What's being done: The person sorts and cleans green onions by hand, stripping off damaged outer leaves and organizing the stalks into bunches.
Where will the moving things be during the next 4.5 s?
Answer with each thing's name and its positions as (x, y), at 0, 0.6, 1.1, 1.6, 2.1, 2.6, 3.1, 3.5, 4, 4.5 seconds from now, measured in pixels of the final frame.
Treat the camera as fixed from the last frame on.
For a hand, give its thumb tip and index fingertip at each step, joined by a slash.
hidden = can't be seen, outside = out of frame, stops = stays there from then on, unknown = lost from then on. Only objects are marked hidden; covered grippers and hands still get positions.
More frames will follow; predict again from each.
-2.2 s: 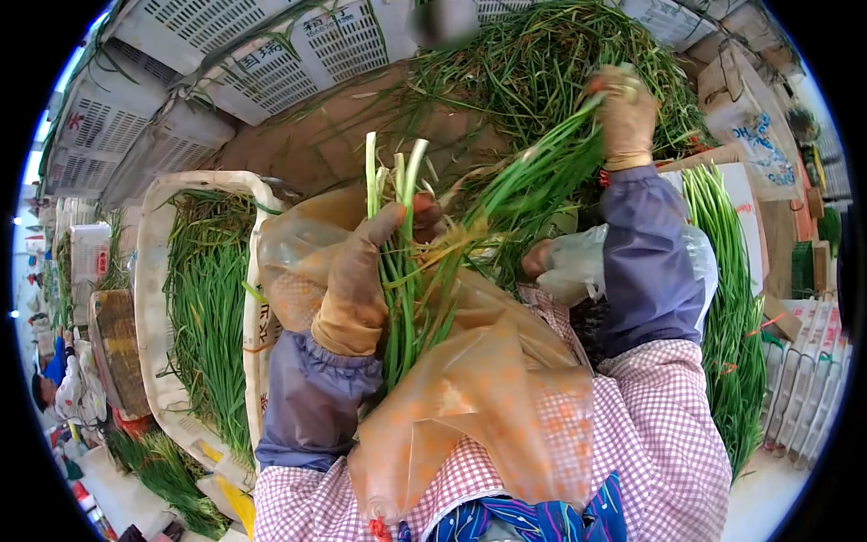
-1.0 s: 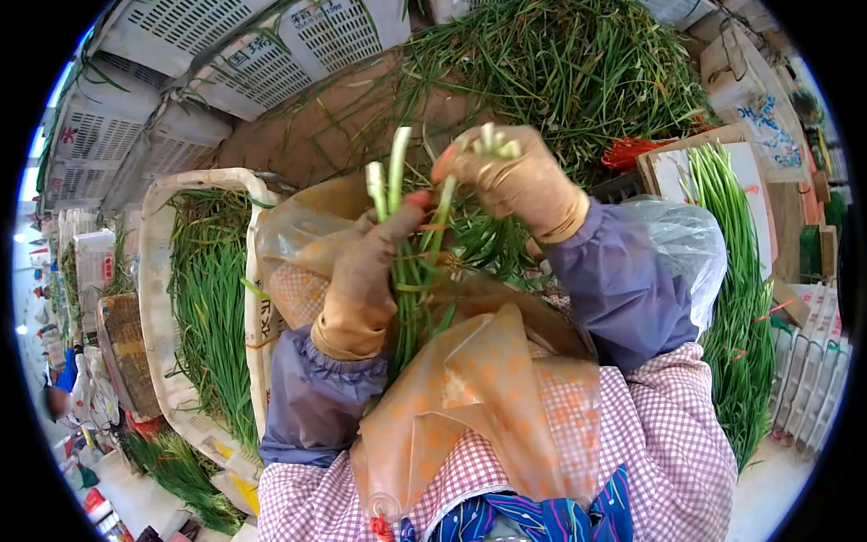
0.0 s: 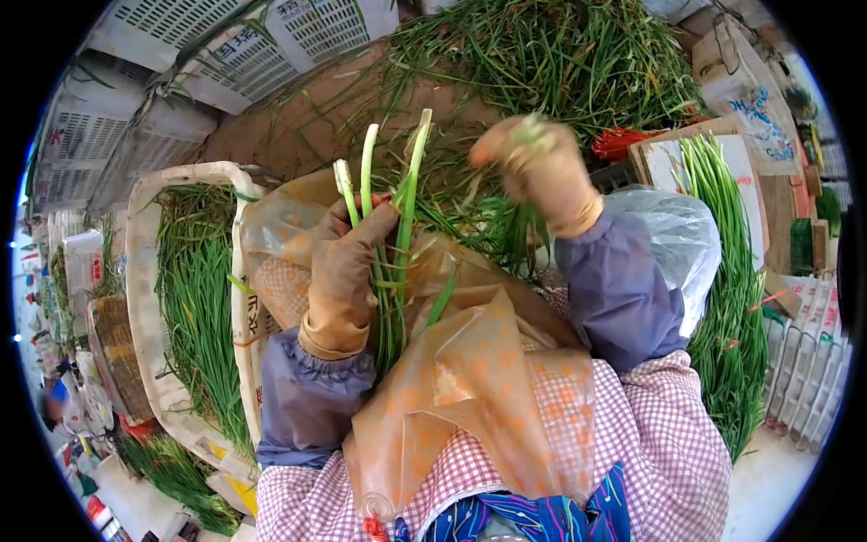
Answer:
small bunch of untrimmed green onions: (387, 251) (409, 257) (399, 255) (399, 257) (360, 272) (364, 235) (432, 212) (384, 217) (391, 222) (409, 231)
bunch of cleaned green onions: (518, 203) (490, 221) (553, 184) (518, 200) (642, 121) (589, 156) (530, 187) (553, 194) (526, 186) (512, 187)
left hand: (391, 205)/(383, 199) (415, 212)/(418, 208) (397, 229)/(396, 219) (415, 233)/(411, 219) (385, 226)/(386, 219) (390, 173)/(384, 162) (480, 156)/(465, 145) (430, 163)/(421, 149) (429, 172)/(418, 163) (453, 184)/(437, 170)
right hand: (492, 132)/(480, 146) (437, 200)/(438, 197) (538, 95)/(536, 94) (470, 117)/(458, 122) (659, 38)/(651, 47) (603, 48)/(594, 66) (481, 138)/(482, 134) (555, 136)/(546, 128) (485, 135)/(480, 132) (470, 129)/(463, 119)

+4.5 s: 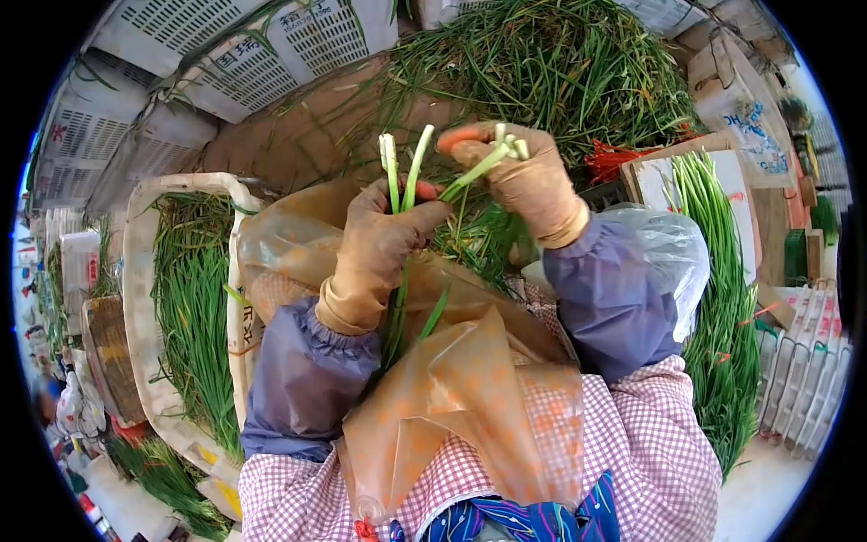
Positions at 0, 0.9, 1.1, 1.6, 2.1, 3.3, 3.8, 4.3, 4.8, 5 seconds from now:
small bunch of untrimmed green onions: (401, 251) (399, 255) (390, 250) (429, 245) (458, 262) hidden hidden hidden hidden hidden
bunch of cleaned green onions: (501, 210) (514, 189) (560, 156) (502, 226) (513, 245) (687, 187) (657, 158) (594, 220) (580, 182) (618, 111)
left hand: (445, 206)/(430, 192) (407, 195)/(404, 183) (391, 189)/(398, 174) (432, 203)/(422, 188) (394, 132)/(399, 116) (341, 149)/(343, 131) (670, 207)/(668, 69) (635, 244)/(630, 233) (610, 149)/(612, 140) (637, 73)/(627, 71)
right hand: (462, 153)/(456, 143) (532, 86)/(510, 102) (619, 68)/(607, 69) (452, 192)/(450, 193) (480, 231)/(472, 225) (747, 104)/(713, 93) (696, 109)/(669, 101) (720, 103)/(706, 62) (728, 142)/(729, 59) (555, 205)/(623, 95)

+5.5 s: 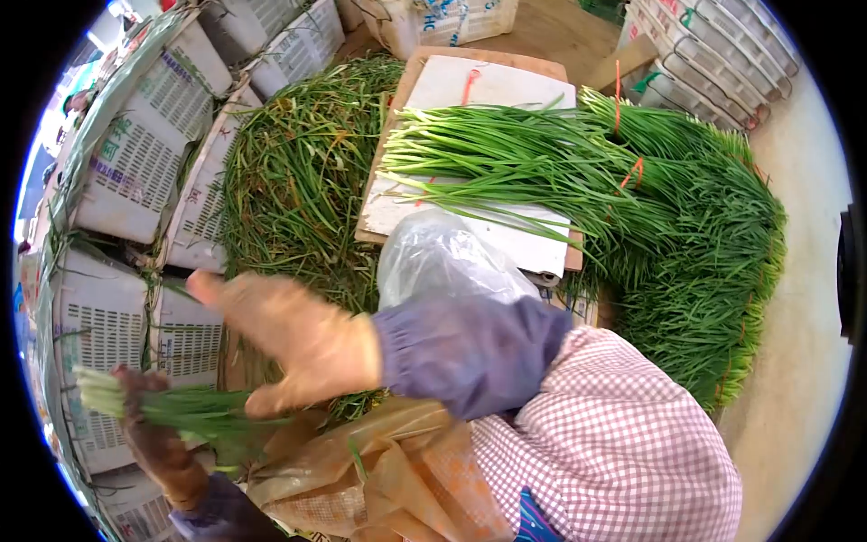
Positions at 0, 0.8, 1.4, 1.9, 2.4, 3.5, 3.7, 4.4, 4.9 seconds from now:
bunch of cleaned green onions: (190, 409) (546, 100) (455, 170) hidden hidden hidden hidden hidden hidden
large bundle of cleaned green onions: (515, 156) (515, 156) (491, 144) (471, 128) (462, 131) (438, 147) (484, 158) stops
left hand: (122, 377)/(125, 360) (398, 202)/(397, 186) (387, 171)/(382, 165) (375, 184)/(369, 173) (392, 205)/(389, 207) (299, 389)/(282, 368) (276, 511)/(261, 498) outside outside
right hand: (254, 408)/(207, 272) (549, 144)/(549, 113) (475, 190)/(458, 160) (475, 149)/(465, 110) (449, 162)/(442, 105) (450, 176)/(431, 124) (268, 278)/(251, 226) outside outside

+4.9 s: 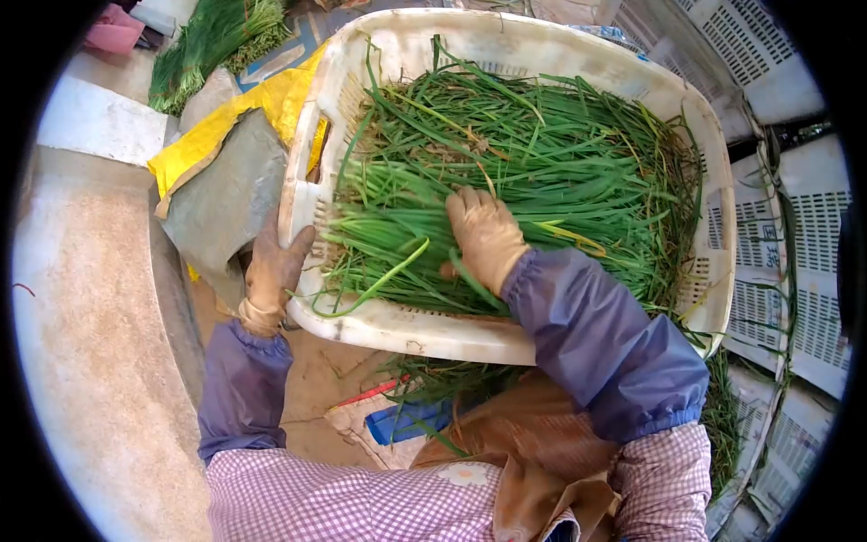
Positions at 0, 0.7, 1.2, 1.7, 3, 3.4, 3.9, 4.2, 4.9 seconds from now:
thick bunch of untrimmed green onions: (440, 224) (485, 180) (474, 227) (594, 265) outside (668, 527) (673, 495) (667, 484) (662, 496)
left hand: (311, 232)/(287, 206) (440, 261)/(413, 231) (485, 228)/(446, 185) (619, 311)/(594, 222) outside/(671, 514) outside/(645, 535) (630, 529)/(645, 507) (625, 520)/(634, 498) (620, 531)/(629, 509)
right hand: (447, 266)/(460, 201) (512, 234)/(545, 146) (559, 275)/(568, 176) (530, 337)/(573, 191) outside/(736, 527) (707, 539)/(716, 500) (678, 507)/(694, 498) (681, 511)/(689, 505) (679, 514)/(689, 509)

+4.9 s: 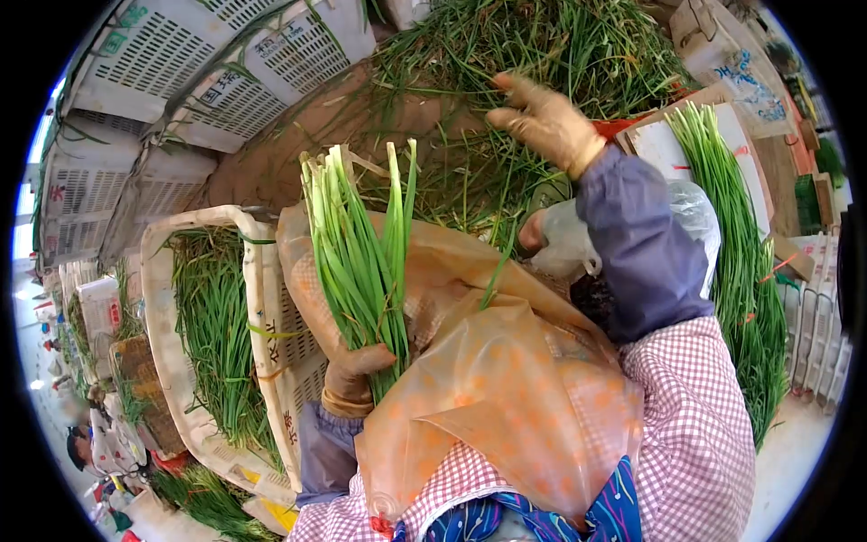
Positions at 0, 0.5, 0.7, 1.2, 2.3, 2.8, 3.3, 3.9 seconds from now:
thick bunch of untrimmed green onions: (362, 264) (361, 269) (385, 263) (377, 264) (349, 271) (352, 280) (348, 281) (331, 307)
a few peeled green onions: hidden hidden hidden hidden (386, 188) (437, 189) (425, 175) (378, 183)
left hand: (385, 357)/(393, 310) (373, 365)/(400, 308) (390, 360)/(419, 302) (376, 345)/(413, 288) (366, 304)/(356, 246) (341, 322)/(383, 255) (357, 319)/(362, 265) (324, 326)/(343, 257)
right hand: (497, 111)/(499, 81) (515, 59)/(528, 36) (382, 175)/(382, 167) (478, 112)/(477, 98) (333, 203)/(325, 197) (403, 148)/(398, 165) (417, 135)/(410, 125) (371, 148)/(373, 174)

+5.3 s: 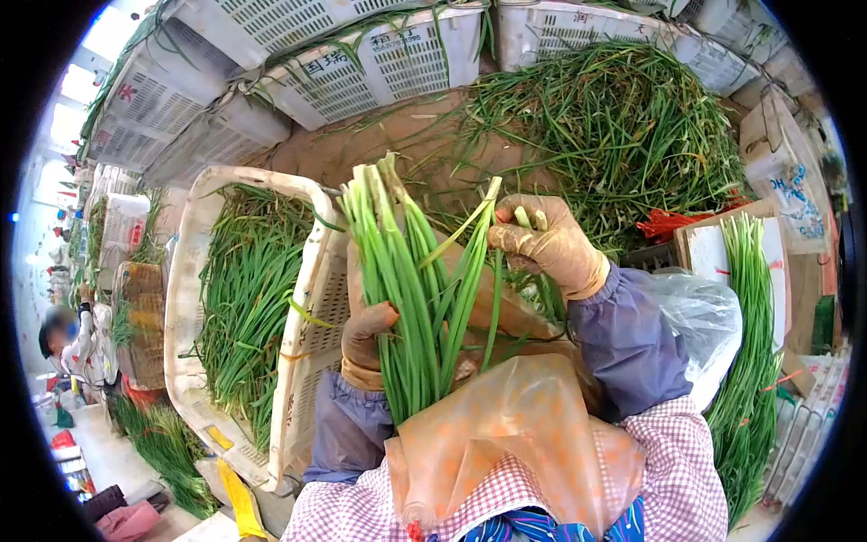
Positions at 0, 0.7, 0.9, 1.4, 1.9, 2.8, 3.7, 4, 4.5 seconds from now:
thick bunch of untrimmed green onions: (413, 291) (426, 290) (424, 293) (404, 302) (419, 297) (414, 304) (466, 298) (430, 300) (425, 297)
a few peeled green onions: (528, 230) (589, 125) (518, 237) (516, 221) (557, 212) (500, 219) (558, 145) (638, 102) (506, 222)
left hand: (382, 313)/(417, 260) (426, 318)/(434, 267) (430, 315)/(415, 260) (413, 344)/(419, 263) (417, 331)/(435, 268) (390, 344)/(435, 278) (456, 325)/(451, 285) (407, 348)/(449, 291) (402, 332)/(437, 284)
right hand: (492, 235)/(496, 226) (569, 117)/(568, 82) (500, 238)/(484, 215) (491, 207)/(496, 200) (512, 180)/(496, 184) (457, 236)/(463, 225) (486, 181)/(472, 173) (655, 97)/(658, 98) (461, 238)/(466, 238)

